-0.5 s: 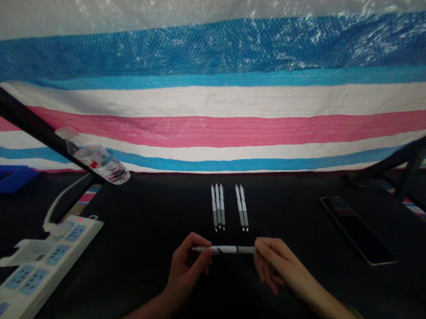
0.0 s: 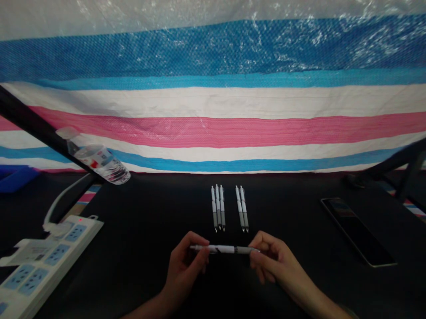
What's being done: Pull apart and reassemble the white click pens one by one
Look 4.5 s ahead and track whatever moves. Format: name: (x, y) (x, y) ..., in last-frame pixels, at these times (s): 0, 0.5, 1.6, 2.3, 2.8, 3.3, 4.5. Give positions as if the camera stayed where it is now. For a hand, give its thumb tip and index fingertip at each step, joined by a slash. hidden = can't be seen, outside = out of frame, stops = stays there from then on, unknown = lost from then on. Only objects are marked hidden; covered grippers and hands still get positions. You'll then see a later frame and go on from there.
white click pen with grey grip: (226, 249) (227, 252) (226, 250) (219, 238) (225, 248) (223, 246) (225, 250)
left hand: (208, 246)/(206, 249) (208, 248)/(205, 252) (207, 247)/(204, 251) (196, 236)/(195, 241) (209, 244)/(205, 247) stops
right hand: (248, 248)/(252, 257) (252, 256)/(254, 255) (248, 245)/(247, 260) (266, 237)/(266, 242) (249, 253)/(245, 251) (246, 252)/(245, 259) (244, 255)/(250, 273)

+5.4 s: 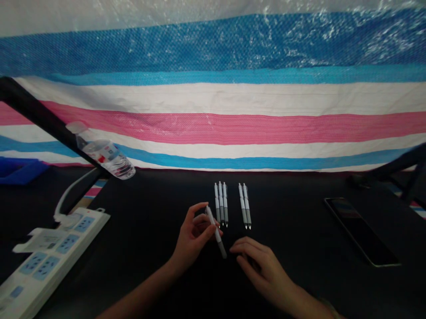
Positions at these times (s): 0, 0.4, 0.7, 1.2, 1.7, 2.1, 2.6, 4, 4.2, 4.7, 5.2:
white click pen with grey grip: (216, 231) (217, 233) (215, 232) (214, 232) (212, 205) stops
white click pen with grey grip: (242, 206) (242, 206) (242, 206) (242, 206) (242, 206) (242, 206) (242, 207) (233, 246) stops
left hand: (217, 225)/(208, 205) (217, 225)/(207, 206) (215, 223)/(205, 205) (214, 221)/(204, 205) (215, 196)/(211, 183) (215, 203)/(213, 192) (224, 253)/(227, 237) (217, 246)/(214, 246) (218, 247)/(213, 248) (215, 241)/(210, 247) (211, 242)/(209, 244)
right hand: (238, 258)/(229, 257) (239, 257)/(230, 259) (239, 256)/(230, 258) (240, 255)/(231, 257) (242, 252)/(233, 254) (252, 240)/(240, 234) (245, 240)/(235, 236) (252, 243)/(247, 254) (249, 249)/(245, 260) (252, 255)/(243, 248) (250, 247)/(253, 262)

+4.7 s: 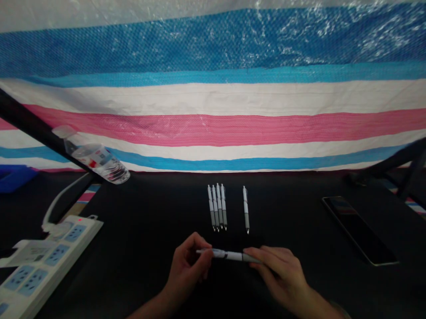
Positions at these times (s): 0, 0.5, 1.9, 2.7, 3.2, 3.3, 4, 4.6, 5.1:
white click pen with grey grip: (230, 255) (228, 252) (223, 241) (224, 244) (226, 248) (226, 248) (223, 247) (224, 248) (216, 241)
left hand: (212, 247)/(208, 252) (209, 248)/(207, 249) (196, 238)/(196, 241) (199, 239)/(198, 243) (207, 243)/(204, 246) (208, 243)/(205, 246) (202, 242)/(201, 245) (204, 243)/(204, 243) (211, 236)/(212, 232)
right hand: (251, 260)/(242, 252) (249, 252)/(251, 266) (257, 240)/(264, 245) (257, 244)/(263, 249) (248, 250)/(247, 254) (250, 250)/(248, 258) (247, 248)/(245, 252) (248, 247)/(252, 274) (239, 256)/(228, 272)

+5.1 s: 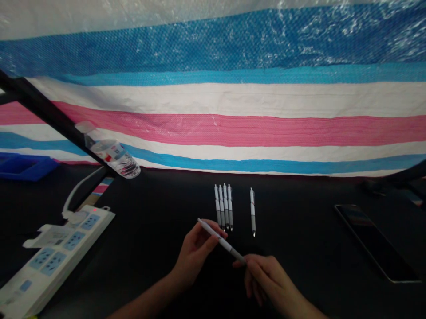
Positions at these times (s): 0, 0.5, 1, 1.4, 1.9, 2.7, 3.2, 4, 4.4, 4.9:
white click pen with grey grip: (222, 241) (220, 245) (218, 243) (216, 242) (213, 206) stops
white click pen with grey grip: (253, 211) (253, 211) (253, 211) (253, 211) (253, 211) (253, 226) (255, 247) (236, 255) (234, 256) (231, 248)
left hand: (218, 235)/(218, 231) (219, 233)/(213, 214) (216, 229)/(209, 210) (214, 226)/(207, 209) (214, 198)/(212, 182) (223, 255)/(228, 244) (221, 256)/(217, 229) (223, 253)/(216, 255) (219, 252)/(214, 254) (214, 246)/(213, 248)
right hand: (245, 257)/(233, 273) (242, 258)/(229, 266) (241, 259)/(229, 269) (242, 258)/(229, 268) (242, 259)/(232, 269) (255, 249)/(244, 247) (272, 239)/(277, 244) (252, 255)/(244, 259) (255, 263)/(247, 253) (260, 243)/(259, 269)

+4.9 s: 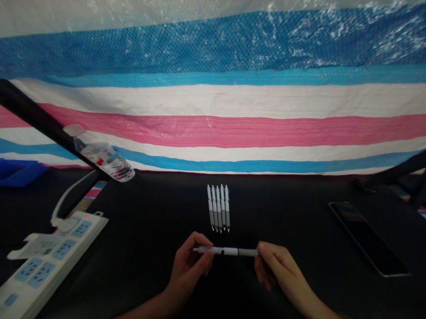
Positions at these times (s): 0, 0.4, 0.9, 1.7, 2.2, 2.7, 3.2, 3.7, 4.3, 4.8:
white click pen with grey grip: (228, 251) (227, 250) (228, 251) (221, 239) (227, 249) (225, 247) (224, 250) (226, 252) (221, 248) (217, 243)
left hand: (211, 249)/(209, 251) (209, 248)/(208, 249) (209, 248)/(208, 249) (200, 237)/(198, 239) (213, 247)/(208, 249) (211, 249)/(207, 251) (210, 248)/(206, 250) (212, 250)/(209, 251) (217, 245)/(214, 241) (213, 238)/(210, 220)
right hand: (257, 244)/(256, 270) (252, 248)/(253, 264) (251, 246)/(251, 263) (268, 242)/(270, 246) (250, 253)/(249, 253) (250, 254)/(246, 249) (252, 250)/(250, 258) (251, 251)/(253, 276) (242, 258)/(238, 277) (237, 264)/(230, 271)

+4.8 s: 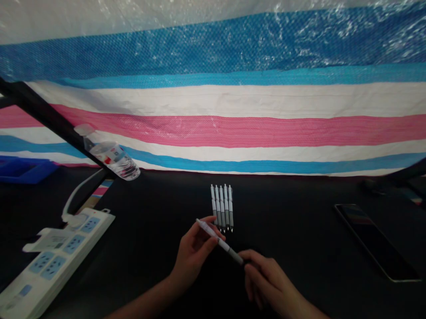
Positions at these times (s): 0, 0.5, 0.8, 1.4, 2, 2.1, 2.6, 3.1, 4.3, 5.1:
white click pen with grey grip: (221, 242) (217, 240) (215, 240) (214, 238) (211, 233) (210, 230) (209, 209) (209, 208) (210, 205) (214, 206)
left hand: (217, 236)/(213, 219) (215, 231)/(207, 215) (213, 230)/(203, 213) (210, 226)/(199, 212) (207, 223)/(197, 206) (206, 218)/(196, 201) (205, 199)/(202, 185) (208, 210)/(209, 204) (215, 230)/(217, 217) (216, 230)/(220, 215)
right hand: (240, 263)/(233, 270) (239, 265)/(231, 261) (239, 265)/(232, 261) (238, 266)/(232, 263) (239, 265)/(232, 263) (239, 264)/(232, 262) (239, 266)/(232, 263) (252, 239)/(244, 223) (237, 224)/(231, 208) (238, 231)/(233, 207)

